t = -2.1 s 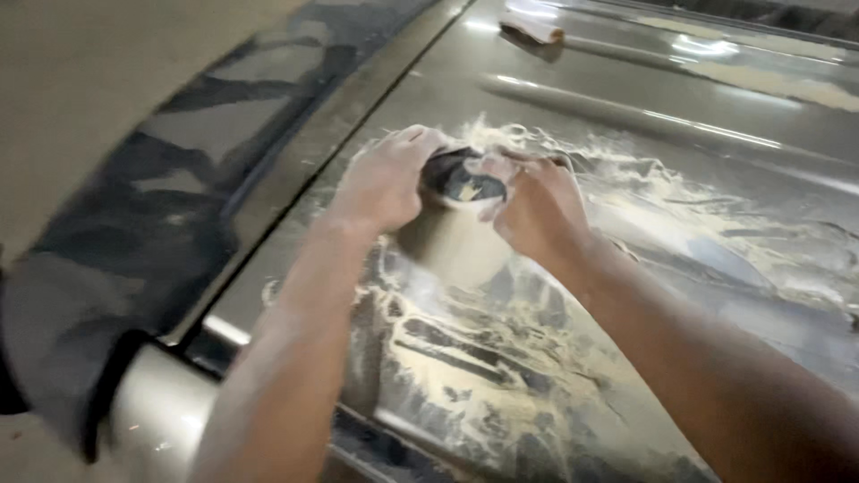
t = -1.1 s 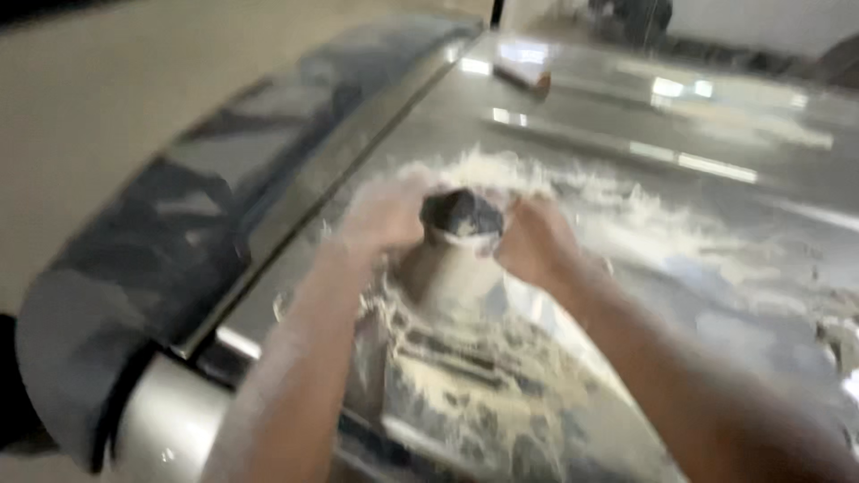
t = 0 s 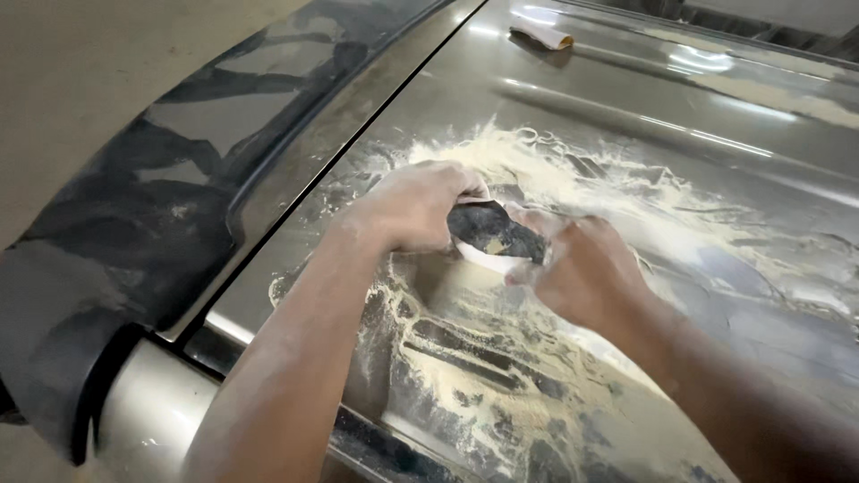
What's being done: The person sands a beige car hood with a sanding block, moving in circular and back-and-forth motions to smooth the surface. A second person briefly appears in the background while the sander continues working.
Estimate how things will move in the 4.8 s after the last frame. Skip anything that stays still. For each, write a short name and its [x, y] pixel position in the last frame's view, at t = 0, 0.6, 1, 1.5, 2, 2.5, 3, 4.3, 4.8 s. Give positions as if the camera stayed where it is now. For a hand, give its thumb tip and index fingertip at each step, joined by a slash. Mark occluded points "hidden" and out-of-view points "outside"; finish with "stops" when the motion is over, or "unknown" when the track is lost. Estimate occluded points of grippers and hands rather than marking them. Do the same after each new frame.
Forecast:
black sanding block wrapped in white sandpaper: [494, 235] [485, 192] [493, 225] [486, 207] [483, 189] [477, 171] [469, 165] [488, 280] [468, 181]
left hand: [438, 242]/[463, 204] [459, 186]/[480, 164] [434, 224]/[463, 206] [430, 204]/[464, 179] [437, 187]/[475, 154] [427, 165]/[472, 121] [427, 166]/[468, 120] [416, 271]/[446, 239] [439, 208]/[433, 152]
right hand: [511, 274]/[516, 210] [510, 224]/[507, 161] [516, 274]/[518, 209] [510, 248]/[517, 185] [506, 227]/[503, 166] [498, 209]/[506, 150] [490, 199]/[493, 138] [482, 319]/[486, 238] [486, 229]/[502, 174]

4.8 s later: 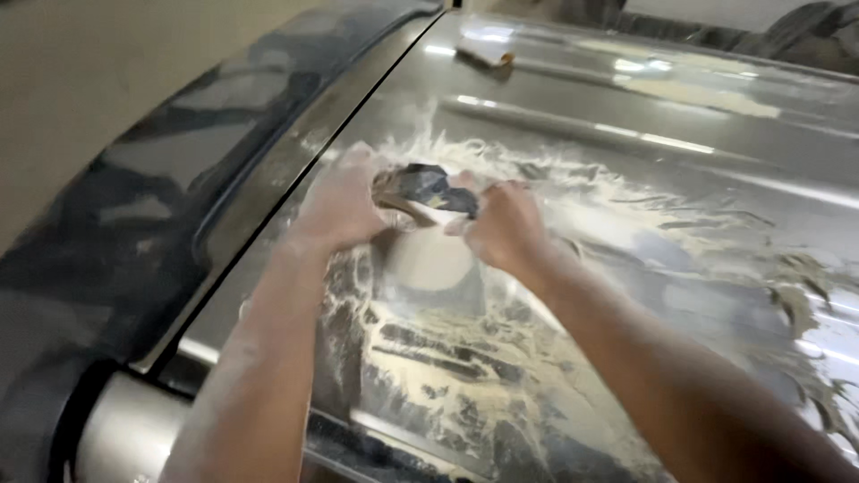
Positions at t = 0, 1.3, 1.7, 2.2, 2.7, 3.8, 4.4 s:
black sanding block wrapped in white sandpaper: [424, 193] [293, 113] [290, 114] [282, 113] [350, 123] [426, 223] [415, 195]
left hand: [400, 221]/[388, 168] [300, 119]/[278, 107] [295, 116]/[277, 112] [285, 116]/[267, 111] [354, 140]/[326, 113] [425, 234]/[424, 190] [370, 184]/[357, 168]
right hand: [445, 236]/[455, 183] [409, 277]/[442, 259] [422, 401]/[414, 297] [478, 327]/[497, 238] [324, 345]/[364, 236] [395, 237]/[429, 201] [391, 194]/[421, 192]

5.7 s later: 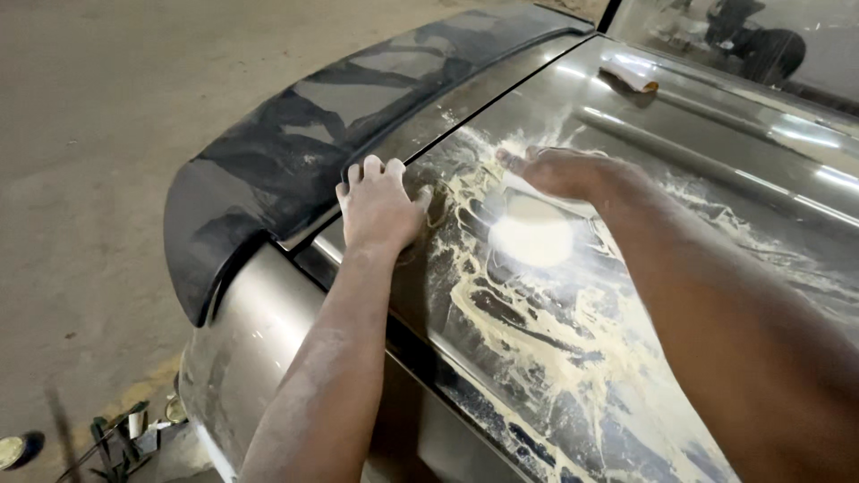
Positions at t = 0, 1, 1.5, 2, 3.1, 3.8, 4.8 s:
black sanding block wrapped in white sandpaper: [540, 177] [567, 255] [551, 171] [549, 200] [557, 199] [529, 234] [526, 212]
left hand: [430, 193]/[399, 172] [458, 174]/[433, 159] [455, 180]/[431, 165] [456, 177]/[434, 163] [453, 173]/[433, 161] [442, 182]/[421, 171] [429, 191]/[412, 183]
right hand: [497, 155]/[524, 155] [540, 247]/[557, 252] [522, 159]/[540, 164] [530, 187]/[553, 184] [533, 185]/[557, 190] [522, 231]/[547, 215] [496, 207]/[525, 207]

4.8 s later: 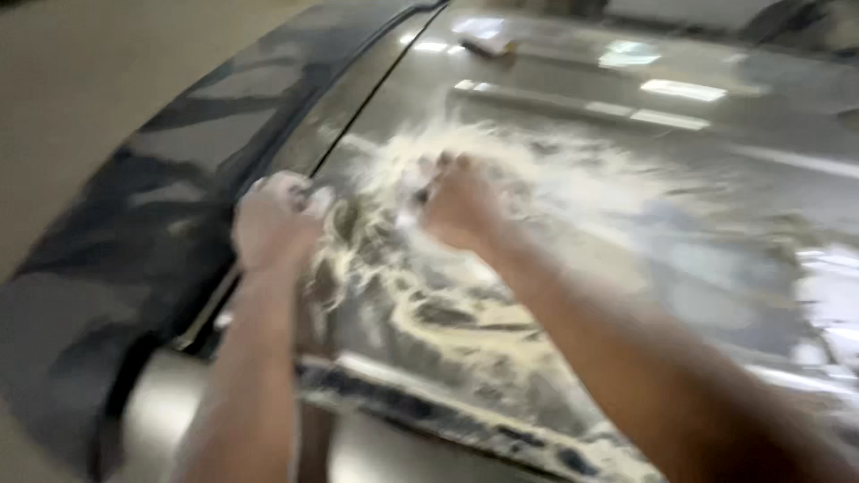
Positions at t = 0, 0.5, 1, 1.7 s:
black sanding block wrapped in white sandpaper: [427, 199] [427, 162] [440, 169] [468, 238]
left hand: [323, 208]/[302, 205] [335, 190]/[311, 184] [338, 188]/[315, 181] [346, 186]/[324, 182]
right hand: [396, 202]/[424, 193] [406, 160]/[424, 135] [423, 166]/[437, 155] [446, 234]/[462, 218]

